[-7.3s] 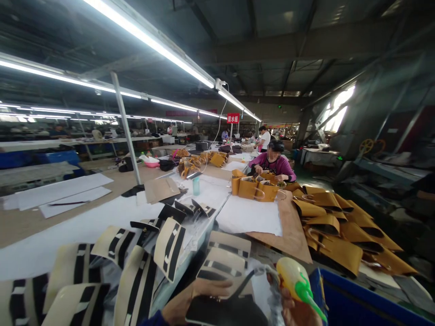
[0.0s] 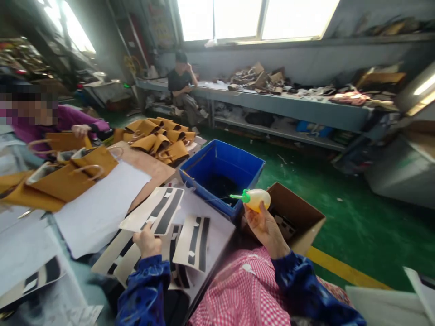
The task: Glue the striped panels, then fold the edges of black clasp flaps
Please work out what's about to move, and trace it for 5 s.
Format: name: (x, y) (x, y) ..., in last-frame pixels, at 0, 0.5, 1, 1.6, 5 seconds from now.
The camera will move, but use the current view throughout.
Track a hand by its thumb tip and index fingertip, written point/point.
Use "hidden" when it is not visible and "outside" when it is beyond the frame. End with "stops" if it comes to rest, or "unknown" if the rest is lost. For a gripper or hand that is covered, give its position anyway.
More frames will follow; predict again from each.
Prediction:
glue bottle with green nozzle: (257, 200) (235, 203) (174, 256) outside outside
cream striped panel with black back: (154, 211) (187, 195) stops
left hand: (148, 212)/(149, 211) (169, 243)/(171, 239) (177, 289)/(149, 281) outside outside
right hand: (258, 198)/(255, 194) (233, 207)/(231, 202) (166, 260)/(163, 268) outside unknown

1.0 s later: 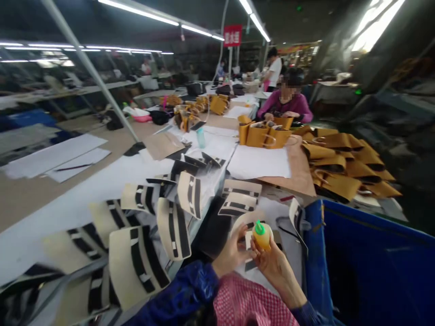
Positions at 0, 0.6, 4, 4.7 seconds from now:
glue bottle with green nozzle: (262, 237) (219, 247) (204, 183) (204, 183)
left hand: (256, 256)/(246, 224) (228, 257)/(216, 239) (197, 279)/(191, 267) (191, 283)/(183, 271)
right hand: (265, 234)/(257, 233) (224, 256)/(222, 240) unknown

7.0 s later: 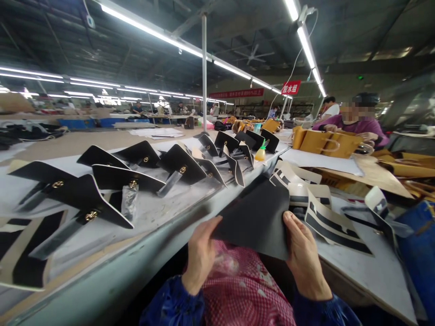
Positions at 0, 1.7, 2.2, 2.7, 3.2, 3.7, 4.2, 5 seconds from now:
plain black leather piece: (257, 220) (237, 262) (245, 262) (254, 263) (281, 309) (251, 302) (257, 305) (260, 303)
cream striped panel with black back: (27, 249) hidden hidden hidden hidden (262, 249) (241, 249) (239, 251)
right hand: (283, 211)/(281, 216) (249, 274)/(244, 257) unknown

